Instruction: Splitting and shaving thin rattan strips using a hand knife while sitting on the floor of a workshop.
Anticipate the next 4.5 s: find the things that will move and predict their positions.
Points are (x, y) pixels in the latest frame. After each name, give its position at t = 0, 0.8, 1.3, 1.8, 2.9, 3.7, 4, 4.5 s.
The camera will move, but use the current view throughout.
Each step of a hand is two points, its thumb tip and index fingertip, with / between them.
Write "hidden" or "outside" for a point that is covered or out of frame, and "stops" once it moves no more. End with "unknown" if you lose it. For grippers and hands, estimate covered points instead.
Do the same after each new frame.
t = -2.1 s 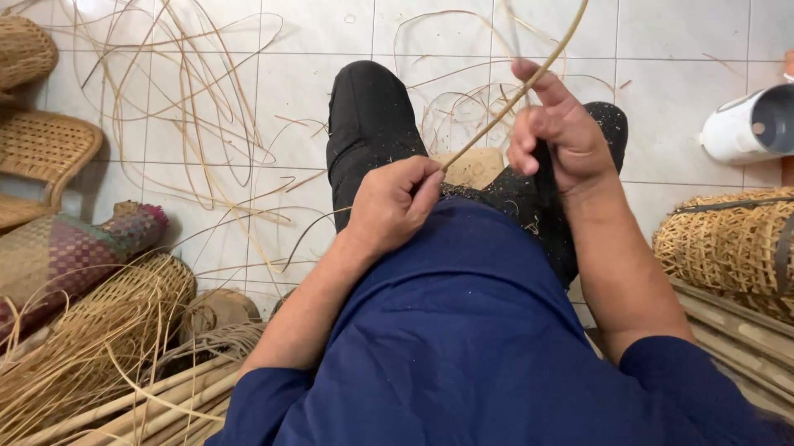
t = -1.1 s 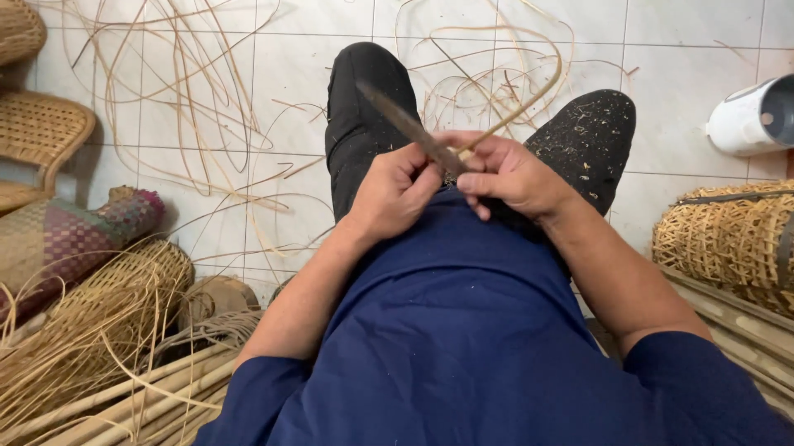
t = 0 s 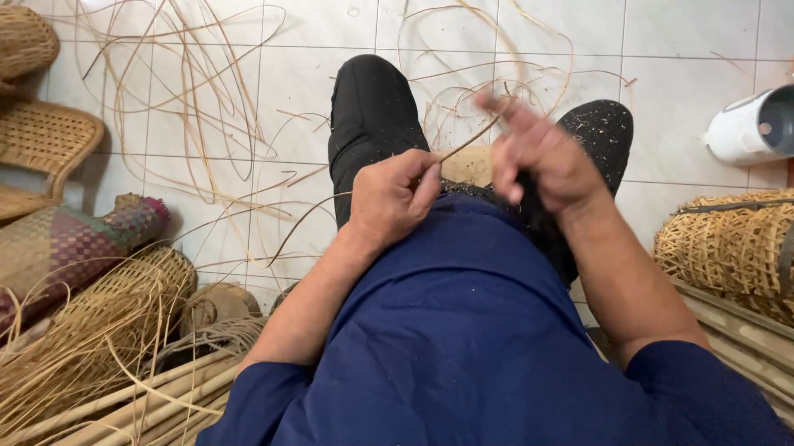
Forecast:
black-handled knife: (511, 130) (522, 110) (427, 146) (421, 146) (421, 157) (437, 136) (470, 118) (420, 173)
long thin rattan strip: (486, 128) (479, 107) (484, 106) (476, 99) (487, 107) stops
left hand: (437, 168)/(440, 169) (433, 163)/(447, 166) (444, 176)/(459, 156) (440, 165)/(442, 176) (461, 177)/(469, 187) (452, 170)/(459, 166) (438, 177)/(459, 171) (436, 176)/(439, 203)
right hand: (507, 149)/(479, 100) (529, 122)/(499, 80) (460, 188)/(450, 118) (450, 182)/(455, 108) (450, 196)/(443, 116) (457, 175)/(453, 106) (491, 159)/(465, 114) (454, 203)/(426, 148)

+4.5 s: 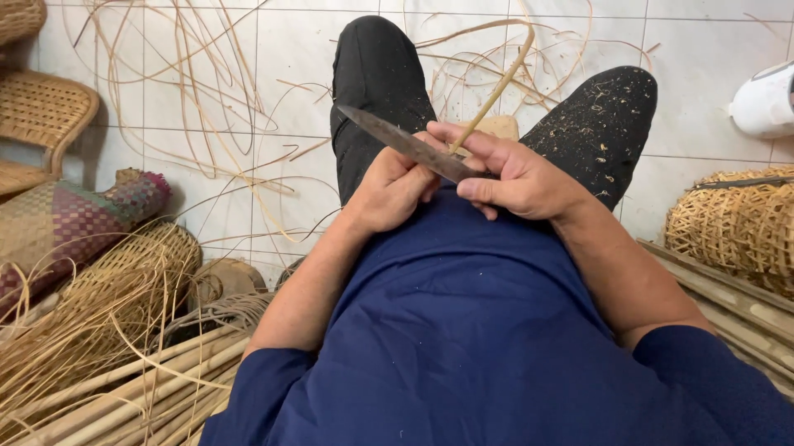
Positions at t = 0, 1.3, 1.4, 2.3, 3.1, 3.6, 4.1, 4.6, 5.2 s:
black-handled knife: (428, 156) (701, 88) (729, 81) (499, 124) (570, 94) (584, 91) (474, 127) (490, 114) (596, 98)
long thin rattan strip: (499, 89) (562, 70) (558, 66) (500, 95) (530, 71) (537, 78) (524, 90) stops
left hand: (445, 160)/(447, 188) (448, 148)/(450, 158) (449, 147)/(453, 157) (452, 145)/(447, 151) (446, 150)/(444, 158) (448, 160)/(456, 172) (454, 155)/(456, 171) (449, 160)/(453, 171) (449, 159)/(447, 172)

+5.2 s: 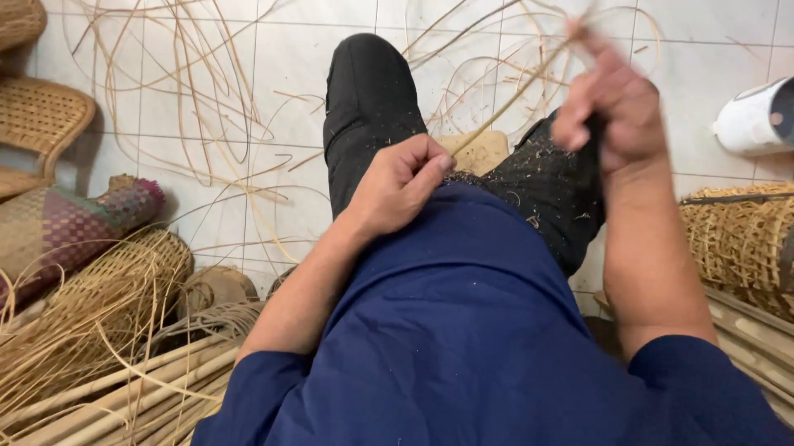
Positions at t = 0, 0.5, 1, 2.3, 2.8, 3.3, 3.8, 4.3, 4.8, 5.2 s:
black-handled knife: (592, 105) (453, 125) (439, 142) (458, 128) (535, 113) (543, 110) (492, 127) (575, 113) (437, 130) (435, 127)
long thin rattan strip: (521, 90) (525, 88) (517, 84) (531, 97) (526, 86) (520, 93) (523, 91) (518, 95) (499, 74) (512, 73)
left hand: (447, 164)/(445, 176) (445, 157)/(449, 158) (448, 155)/(449, 176) (448, 165)/(461, 172) (449, 166)/(464, 172) (442, 167)/(458, 171) (449, 165)/(460, 172) (450, 162)/(463, 169) (447, 155)/(459, 170) (471, 152)/(470, 175)
right hand: (584, 82)/(572, 23) (486, 167)/(465, 121) (492, 168)/(468, 114) (491, 174)/(471, 122) (525, 128)/(515, 60) (532, 125)/(522, 62) (502, 166)/(482, 102) (560, 85)/(560, 23) (469, 175)/(456, 105) (463, 174)/(456, 99)

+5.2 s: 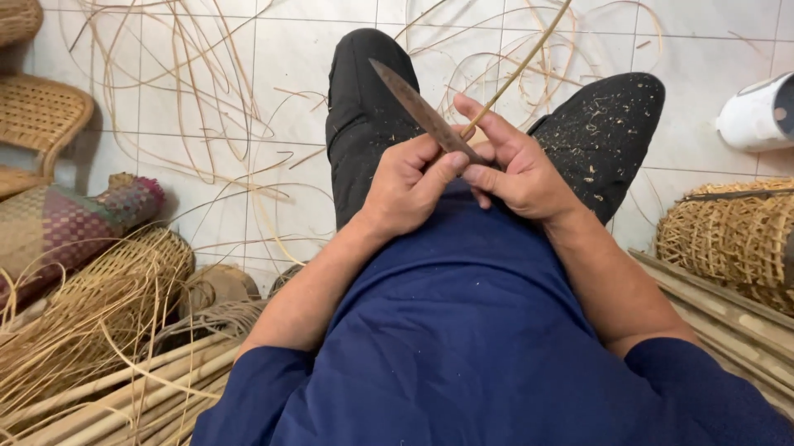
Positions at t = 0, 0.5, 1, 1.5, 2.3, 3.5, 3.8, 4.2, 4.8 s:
black-handled knife: (438, 128) (440, 124) (438, 127) (430, 131) (432, 126) (505, 116) (534, 103) (603, 99) (612, 81)
long thin rattan strip: (516, 74) (521, 74) (526, 76) (514, 73) (509, 71) (532, 88) (526, 87) (546, 88) (560, 90)
left hand: (474, 153)/(473, 176) (452, 147)/(452, 167) (455, 159)/(457, 170) (453, 165)/(463, 144) (473, 158)/(469, 176) (457, 162)/(469, 171) (453, 161)/(461, 179) (458, 164)/(471, 178) (454, 174)/(462, 182)
right hand: (465, 176)/(459, 100) (463, 162)/(471, 91) (461, 170)/(469, 87) (458, 177)/(469, 88) (464, 179)/(459, 99) (515, 146)/(491, 87) (551, 172)/(511, 77) (594, 67)/(602, 6) (624, 75)/(601, 23)

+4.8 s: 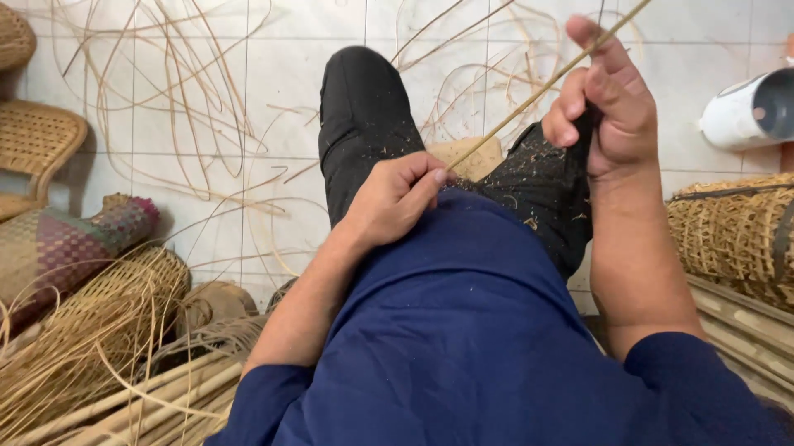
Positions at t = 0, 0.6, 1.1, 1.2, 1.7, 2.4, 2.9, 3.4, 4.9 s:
black-handled knife: (589, 81) (449, 138) (543, 100) (457, 153) (541, 113) (461, 132) (432, 158) (486, 134) (429, 128)
long thin rattan strip: (540, 92) (515, 100) (522, 93) (524, 92) (506, 89) (527, 103) (512, 95) (508, 105) (495, 85)
left hand: (441, 178)/(450, 186) (442, 171)/(444, 173) (438, 172)/(443, 189) (443, 163)/(451, 178) (436, 164)/(444, 178) (445, 171)/(458, 180) (442, 169)/(448, 193) (436, 171)/(449, 181) (460, 162)/(470, 159)
right hand: (600, 75)/(576, 26) (479, 181)/(450, 135) (542, 109)/(531, 44) (475, 182)/(453, 131) (531, 92)/(508, 51) (495, 169)/(474, 119) (470, 196)/(443, 141) (499, 163)/(467, 115) (454, 165)/(438, 114)

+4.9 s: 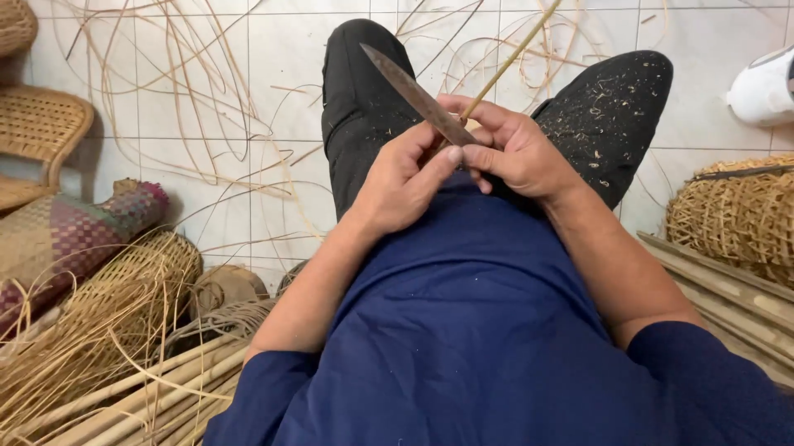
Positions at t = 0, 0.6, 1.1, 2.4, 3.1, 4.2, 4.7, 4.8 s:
black-handled knife: (434, 114) (433, 109) (427, 109) (446, 105) (433, 122) (446, 109) (568, 78) (462, 110)
long thin rattan strip: (504, 67) (504, 65) (502, 64) (529, 55) (513, 58) (514, 60) (577, 54) (591, 67)
left hand: (466, 149)/(477, 145) (447, 146)/(447, 149) (444, 144)/(444, 151) (443, 144)/(461, 132) (460, 152)/(465, 151) (445, 142)/(459, 129) (439, 155)/(456, 150) (442, 158)/(458, 159)
right hand: (461, 152)/(444, 99) (457, 156)/(449, 83) (452, 154)/(449, 83) (475, 151)/(459, 93) (468, 170)/(447, 98) (473, 155)/(456, 95) (571, 101)/(542, 48) (497, 162)/(468, 111)

